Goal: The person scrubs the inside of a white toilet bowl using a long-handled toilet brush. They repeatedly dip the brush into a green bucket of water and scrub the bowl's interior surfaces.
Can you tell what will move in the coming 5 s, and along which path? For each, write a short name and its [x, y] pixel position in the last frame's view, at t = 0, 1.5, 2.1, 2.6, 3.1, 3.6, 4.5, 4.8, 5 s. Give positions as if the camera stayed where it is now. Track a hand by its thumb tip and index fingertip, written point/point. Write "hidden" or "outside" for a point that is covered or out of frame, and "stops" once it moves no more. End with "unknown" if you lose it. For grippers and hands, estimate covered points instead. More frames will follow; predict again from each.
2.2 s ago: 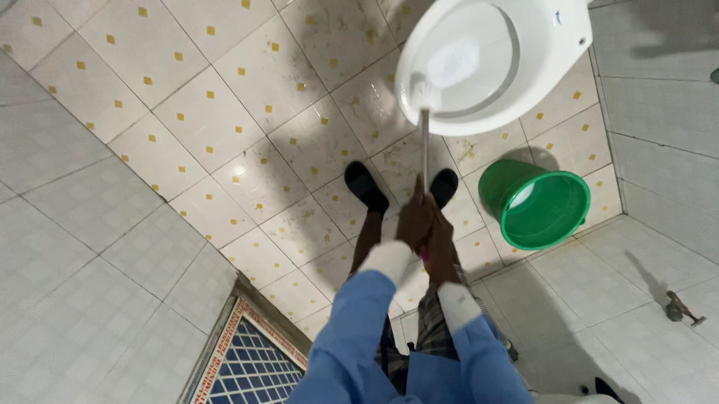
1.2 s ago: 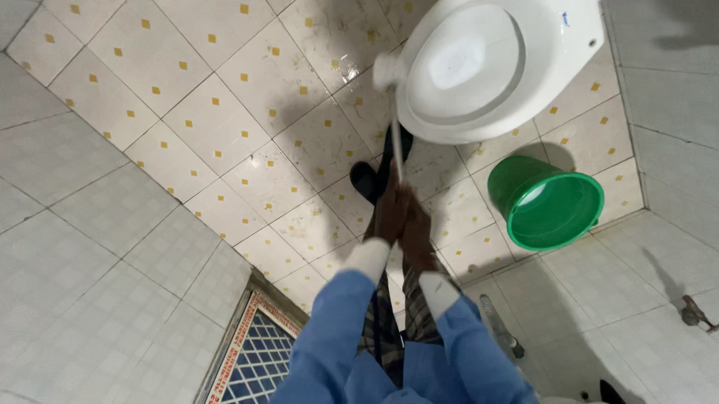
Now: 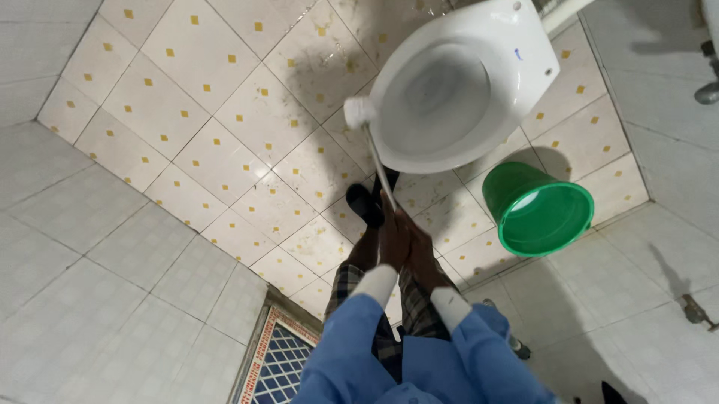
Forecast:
toilet brush with white head and pink grip: [383, 177] [405, 103] [388, 143] [369, 129] [364, 164] [385, 129] [423, 95] [423, 95] [416, 98]
left hand: [401, 215]/[382, 193] [407, 157]/[396, 118] [368, 186]/[372, 153] [351, 166]/[359, 138] [351, 204]/[355, 174] [359, 172]/[365, 144] [391, 129]/[394, 107] [399, 124]/[402, 102] [399, 123]/[398, 102]
right hand: [408, 225]/[397, 220] [407, 164]/[394, 156] [364, 188]/[354, 176] [346, 166]/[335, 158] [354, 207]/[342, 194] [371, 171]/[352, 167] [405, 141]/[391, 124] [407, 133]/[393, 129] [391, 133]/[374, 136]

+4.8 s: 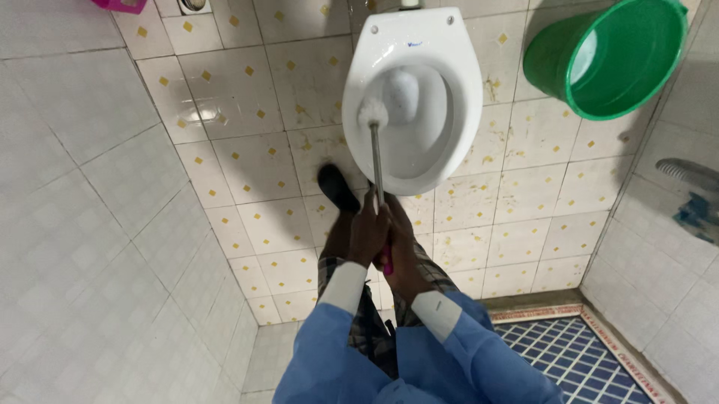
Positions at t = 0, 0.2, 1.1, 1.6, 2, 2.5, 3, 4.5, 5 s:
toilet brush with white head and pink grip: [377, 176] [377, 178] [363, 147] [345, 143] [346, 130] [359, 118] [380, 88] [399, 116] [387, 86]
left hand: [385, 204]/[374, 184] [384, 204]/[373, 185] [354, 181]/[355, 158] [333, 194]/[333, 163] [337, 174]/[336, 146] [349, 165]/[345, 144] [370, 142]/[368, 114] [372, 162]/[374, 131] [355, 128]/[364, 101]
right hand: [391, 215]/[380, 227] [387, 216]/[378, 234] [355, 187]/[338, 183] [333, 209]/[329, 193] [332, 201]/[332, 182] [350, 184]/[345, 169] [373, 160]/[366, 147] [370, 179]/[370, 162] [346, 147]/[344, 130]

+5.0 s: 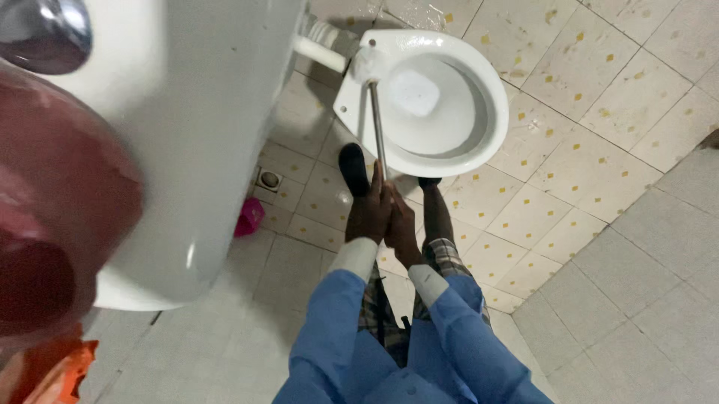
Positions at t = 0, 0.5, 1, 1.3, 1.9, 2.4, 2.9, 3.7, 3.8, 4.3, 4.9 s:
toilet brush with white head and pink grip: [379, 137] [399, 104] [433, 114] [408, 100] [472, 132] [479, 154] [482, 187] [482, 203] [487, 189] [474, 197] [400, 205]
left hand: [387, 187]/[376, 163] [389, 155]/[383, 123] [409, 160]/[411, 128] [400, 150]/[397, 120] [439, 172]/[448, 142] [448, 190]/[456, 163] [451, 220]/[456, 195] [467, 245]/[463, 222] [472, 232]/[466, 209] [463, 238]/[457, 215] [403, 248]/[394, 230]
right hand: [396, 198]/[388, 185] [392, 166]/[386, 149] [412, 174]/[410, 159] [402, 164]/[398, 148] [438, 185]/[441, 166] [448, 205]/[445, 190] [460, 233]/[455, 217] [470, 260]/[469, 244] [470, 250]/[469, 234] [467, 259]/[467, 244] [400, 269]/[404, 252]

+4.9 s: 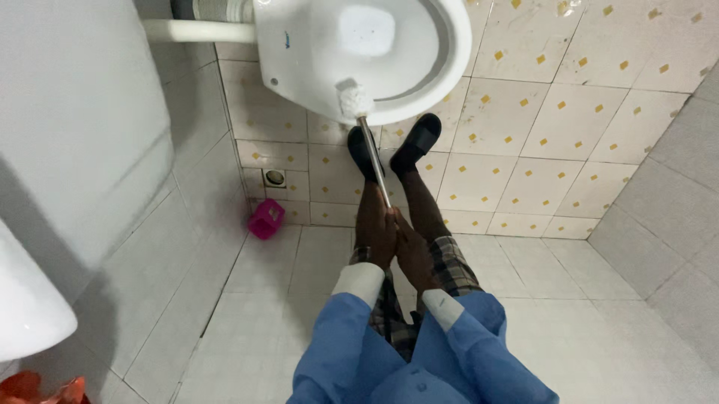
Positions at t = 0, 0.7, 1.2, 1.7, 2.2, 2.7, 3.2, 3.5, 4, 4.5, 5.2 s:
toilet brush with white head and pink grip: [375, 163] [344, 138] [347, 123] [339, 119] [336, 104] [381, 69] [430, 34] [456, 68] [437, 30] [486, 81] [442, 114]
left hand: [390, 208]/[380, 191] [357, 179]/[352, 160] [368, 156]/[356, 138] [361, 149]/[347, 129] [347, 134]/[343, 122] [382, 102]/[393, 106] [445, 84]/[455, 87] [467, 104]/[477, 102] [437, 70]/[450, 75] [496, 118]/[506, 129] [459, 135]/[456, 129]
right hand: [396, 231]/[397, 211] [363, 197]/[361, 182] [367, 174]/[358, 164] [365, 164]/[353, 152] [357, 150]/[343, 142] [402, 111]/[382, 96] [474, 91]/[449, 78] [495, 112]/[473, 101] [470, 67]/[449, 64] [528, 119]/[504, 110] [475, 131]/[462, 139]

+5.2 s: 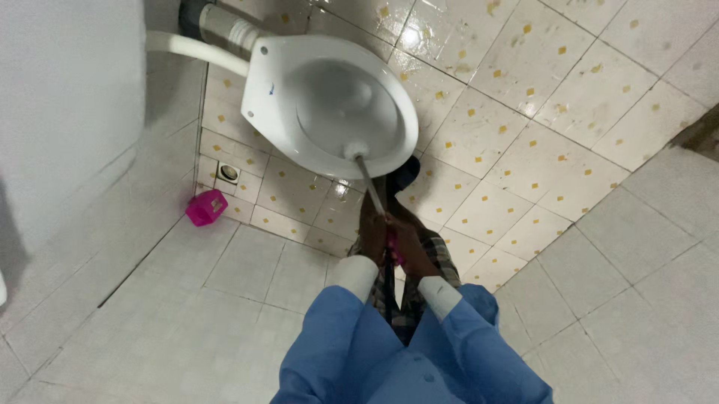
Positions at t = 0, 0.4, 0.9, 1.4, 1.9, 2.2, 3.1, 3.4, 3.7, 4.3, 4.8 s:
toilet brush with white head and pink grip: [373, 193] [378, 178] [342, 156] [345, 146] [387, 158] [353, 140] [346, 112] [329, 121] [352, 118] [365, 121] [360, 99]
left hand: [381, 213]/[382, 206] [398, 195]/[405, 194] [370, 177]/[376, 174] [368, 164]/[376, 155] [407, 167]/[404, 156] [383, 154]/[368, 151] [367, 136]/[356, 126] [349, 130]/[342, 123] [378, 132]/[368, 124] [391, 136]/[379, 126] [384, 110]/[372, 106]
right hand: [390, 217]/[381, 218] [403, 209]/[399, 204] [375, 178]/[366, 179] [379, 170]/[372, 164] [418, 164]/[408, 162] [388, 154]/[380, 148] [378, 140]/[370, 135] [355, 131]/[348, 133] [374, 140]/[364, 142] [392, 140]/[379, 144] [396, 105]/[389, 116]

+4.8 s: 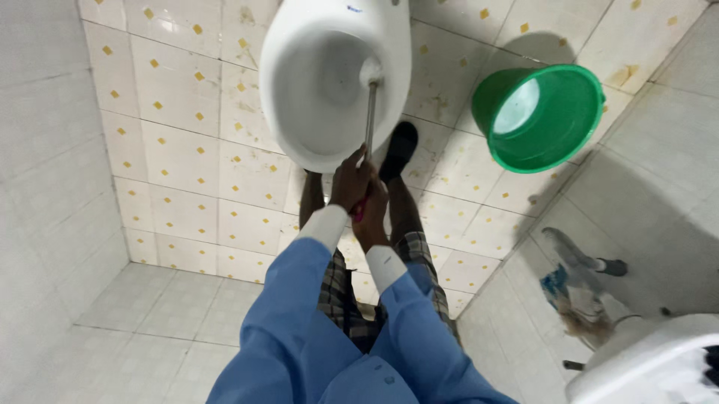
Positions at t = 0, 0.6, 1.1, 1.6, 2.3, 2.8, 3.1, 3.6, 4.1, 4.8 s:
toilet brush with white head and pink grip: [370, 132] [376, 122] [357, 177] [340, 164] [335, 141] [329, 143] [340, 157] [334, 154] [326, 122] [337, 140]
left hand: [367, 160]/[363, 142] [376, 148]/[372, 133] [366, 188]/[361, 180] [377, 175]/[360, 170] [359, 161]/[353, 150] [379, 170]/[363, 160] [382, 175]/[367, 169] [377, 170]/[354, 163] [369, 144]/[352, 138] [368, 147]/[359, 140]
right hand: [374, 171]/[363, 167] [385, 157]/[371, 151] [377, 194]/[379, 205] [380, 177]/[373, 182] [352, 163]/[348, 169] [353, 168]/[352, 169] [366, 169]/[364, 168] [366, 166]/[363, 168] [366, 138]/[360, 137] [368, 147]/[364, 145]

